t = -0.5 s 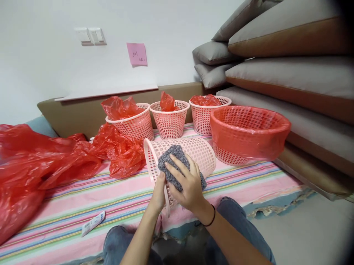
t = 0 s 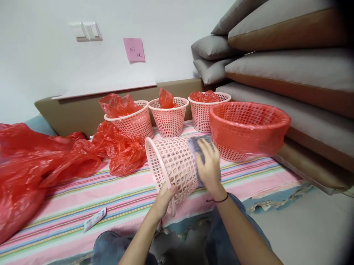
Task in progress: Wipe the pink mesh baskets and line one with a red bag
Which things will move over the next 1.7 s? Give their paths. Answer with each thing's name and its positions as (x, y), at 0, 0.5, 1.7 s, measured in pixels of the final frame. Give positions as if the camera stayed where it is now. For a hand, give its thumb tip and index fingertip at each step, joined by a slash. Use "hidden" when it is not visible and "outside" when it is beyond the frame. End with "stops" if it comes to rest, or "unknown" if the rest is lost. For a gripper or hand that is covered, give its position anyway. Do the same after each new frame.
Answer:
gray cleaning cloth: (200, 156) (207, 154) (182, 161)
left hand: (175, 183)/(181, 175) (166, 168)/(161, 158) (164, 174)/(162, 156)
right hand: (199, 154)/(197, 142) (202, 149)/(203, 138) (178, 164)/(174, 150)

